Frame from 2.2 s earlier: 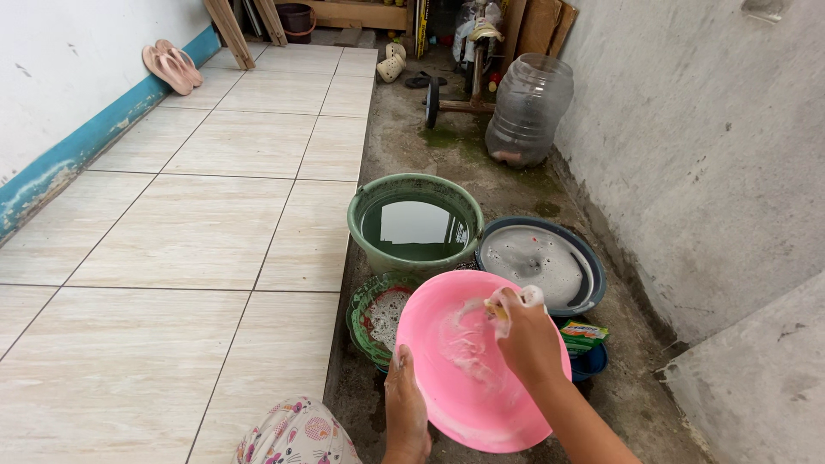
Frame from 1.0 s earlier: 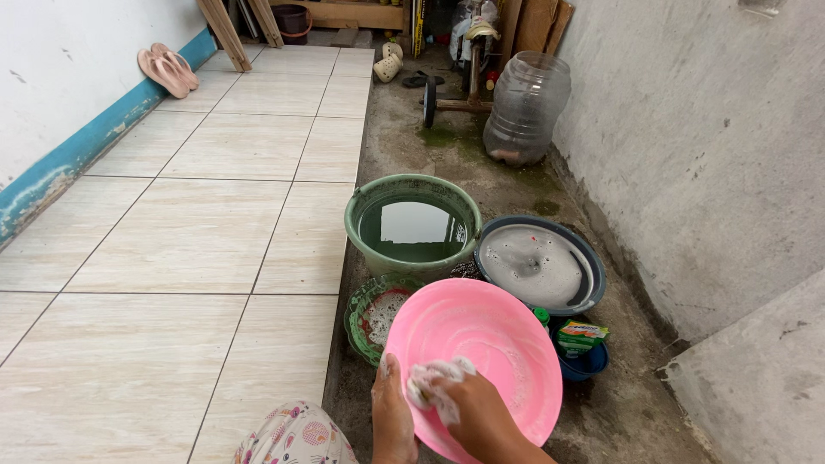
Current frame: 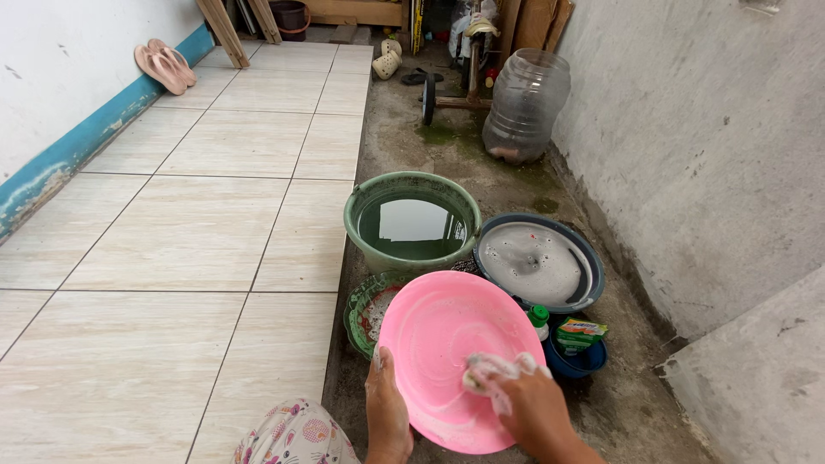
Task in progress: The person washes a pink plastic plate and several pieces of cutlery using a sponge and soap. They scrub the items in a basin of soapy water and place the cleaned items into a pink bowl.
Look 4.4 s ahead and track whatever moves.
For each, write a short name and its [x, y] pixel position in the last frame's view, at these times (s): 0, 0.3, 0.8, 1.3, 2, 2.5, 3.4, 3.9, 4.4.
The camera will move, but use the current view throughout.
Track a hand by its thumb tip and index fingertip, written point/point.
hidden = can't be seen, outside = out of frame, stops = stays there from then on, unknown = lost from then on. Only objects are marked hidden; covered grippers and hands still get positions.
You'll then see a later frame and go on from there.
pink plastic plate: [462, 361] [486, 376] [493, 382] [457, 345] [492, 352] [480, 350] [539, 381] [523, 375] [450, 325]
yellow-green sponge: [482, 376] [473, 323] [496, 313] [457, 402] [509, 295] [500, 355] [490, 280] [517, 281] [445, 370]
left hand: [382, 349]/[390, 343] [404, 350]/[409, 346] [413, 346]/[422, 340] [383, 326]/[384, 322] [411, 322]/[412, 320] [406, 324]/[404, 318] [471, 395]/[472, 348] [467, 388]/[465, 382] [375, 323]/[383, 321]
right hand: [501, 397]/[473, 372] [486, 342]/[475, 324] [511, 336]/[485, 315] [448, 410]/[443, 395] [504, 303]/[505, 283] [497, 370]/[489, 330] [477, 275]/[481, 272] [499, 277]/[507, 267] [457, 393]/[432, 374]

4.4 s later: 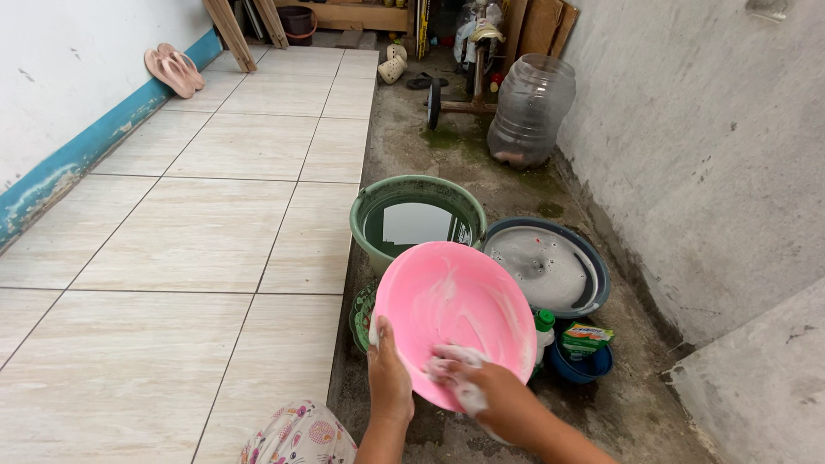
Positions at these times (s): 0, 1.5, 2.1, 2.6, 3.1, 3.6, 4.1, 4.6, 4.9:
pink plastic plate: [455, 325] [464, 342] [483, 340] [511, 362] [459, 343] [488, 344] [501, 359] [462, 347] [492, 362]
yellow-green sponge: [450, 370] [425, 349] [464, 280] [434, 304] [502, 354] [406, 320] [464, 292] [493, 364] [482, 305]
left hand: [380, 321]/[387, 320] [375, 343]/[386, 335] [379, 341]/[401, 332] [400, 340]/[416, 340] [369, 340]/[384, 332] [391, 348]/[403, 331] [410, 352]/[424, 345] [382, 339]/[388, 334] [403, 342]/[424, 332]
right hand: [462, 393]/[437, 374] [441, 382]/[428, 339] [463, 300]/[463, 274] [434, 326]/[422, 307] [497, 363]/[498, 343] [401, 325]/[406, 311] [454, 297]/[462, 286] [484, 370]/[485, 356] [473, 312]/[474, 301]

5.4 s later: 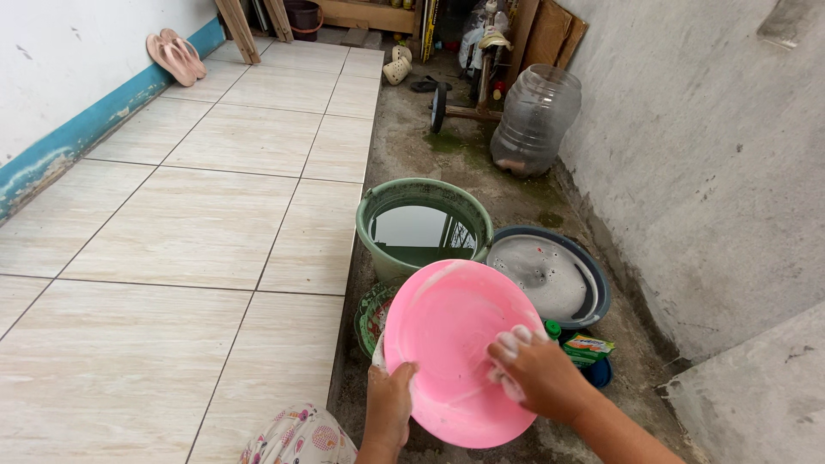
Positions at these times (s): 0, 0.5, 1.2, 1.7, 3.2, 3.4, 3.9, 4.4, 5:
pink plastic plate: [464, 353] [432, 354] [407, 334] [397, 321] stops
yellow-green sponge: [507, 361] [516, 356] [531, 354] [569, 325] [607, 278] [610, 277] [598, 288] [610, 291] [609, 282]
left hand: [415, 360]/[411, 357] [378, 359]/[373, 368] [368, 349]/[364, 356] [501, 294]/[489, 279] [556, 284]/[529, 284] [549, 315]/[527, 309] [533, 320]/[522, 316] [549, 303]/[521, 305] [544, 216]/[546, 249]
right hand: [503, 372]/[492, 358] [504, 350]/[500, 346] [529, 331]/[517, 329] [577, 295]/[561, 301] [621, 263]/[610, 262] [620, 262]/[608, 262] [608, 273]/[598, 273] [621, 275]/[610, 275] [609, 260]/[602, 258]

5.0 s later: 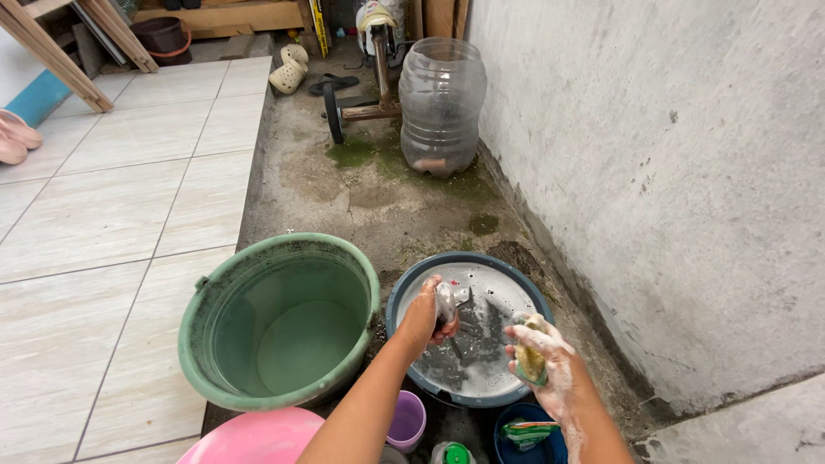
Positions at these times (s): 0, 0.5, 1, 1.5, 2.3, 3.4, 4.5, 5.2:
yellow-green sponge: [530, 358] [394, 389] outside outside outside [314, 453] outside outside
bunch of metal cutlery: [445, 304] [318, 391] outside outside outside outside stops
metal spoon: hidden hidden outside outside [287, 463] [291, 459] outside outside
left hand: [434, 276]/[442, 325] [339, 315]/[349, 392] outside outside outside outside/[311, 462] outside outside
right hand: [523, 330]/[519, 319] [367, 418]/[380, 348] outside outside [348, 442]/[345, 428] [302, 450]/[309, 399] outside/[335, 434] outside/[332, 455]

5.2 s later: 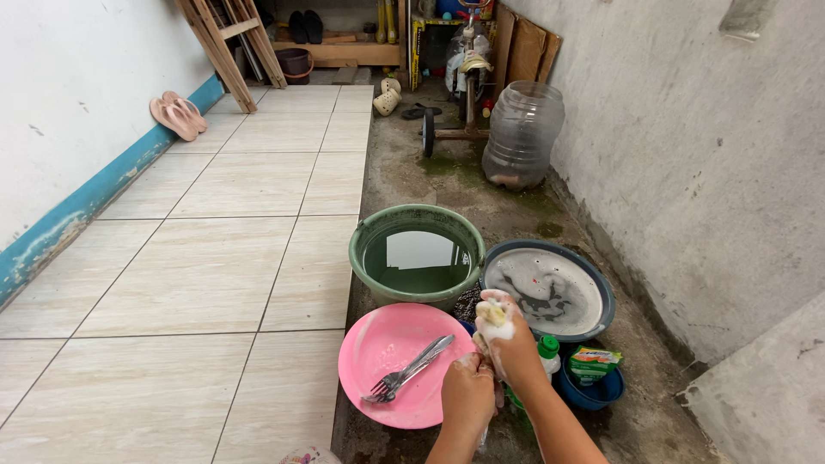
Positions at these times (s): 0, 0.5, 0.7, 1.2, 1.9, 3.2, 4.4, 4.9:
yellow-green sponge: [494, 316] [503, 319] [503, 320] [506, 322] [501, 309] [530, 310] [541, 303] [530, 315]
metal spoon: [487, 358] [496, 360] [500, 359] [503, 357] [504, 355] [509, 349] [518, 360] [521, 362]
left hand: [489, 360]/[499, 373] [501, 367]/[512, 378] [508, 370]/[515, 383] [509, 367]/[517, 386] [514, 372]/[509, 375] [506, 359]/[513, 378] [516, 368]/[527, 397] [499, 353]/[505, 376]
right hand: [484, 318]/[484, 300] [491, 324]/[495, 307] [494, 329]/[500, 310] [500, 328]/[503, 303] [486, 318]/[497, 323] [515, 318]/[511, 312] [526, 292]/[519, 306] [517, 312]/[507, 317]

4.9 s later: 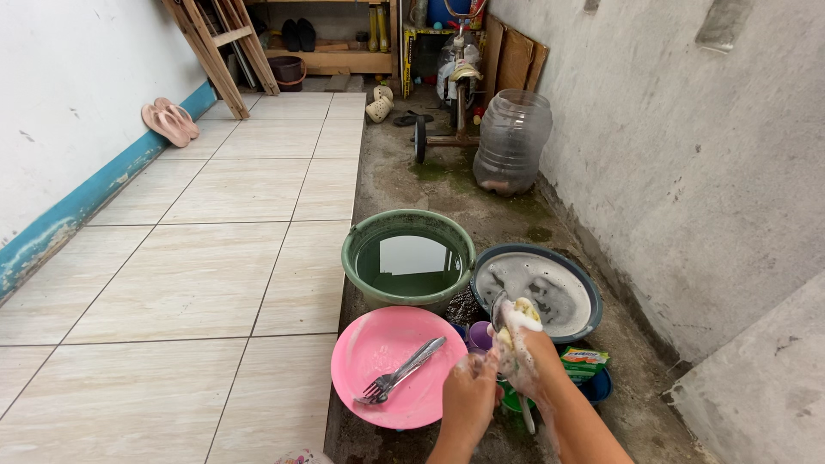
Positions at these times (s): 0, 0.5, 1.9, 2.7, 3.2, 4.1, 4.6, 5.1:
yellow-green sponge: [522, 317] [510, 344] [543, 298] [540, 290] [571, 293] [526, 324] [515, 345] [507, 344]
metal spoon: [513, 363] [472, 328] [533, 335] [525, 341] [537, 346] [512, 326] [514, 388] [519, 398]
left hand: [491, 355]/[498, 377] [456, 298]/[470, 307] [528, 353]/[541, 364] [511, 361]/[521, 353] [517, 363]/[522, 351] [500, 349]/[503, 355] [509, 373]/[513, 386] [490, 341]/[497, 351]
right hand: [509, 315]/[499, 320] [486, 337]/[486, 349] [528, 301]/[531, 283] [519, 298]/[515, 299] [536, 284]/[539, 289] [512, 330]/[515, 293] [506, 302]/[495, 299] [493, 324]/[490, 305]

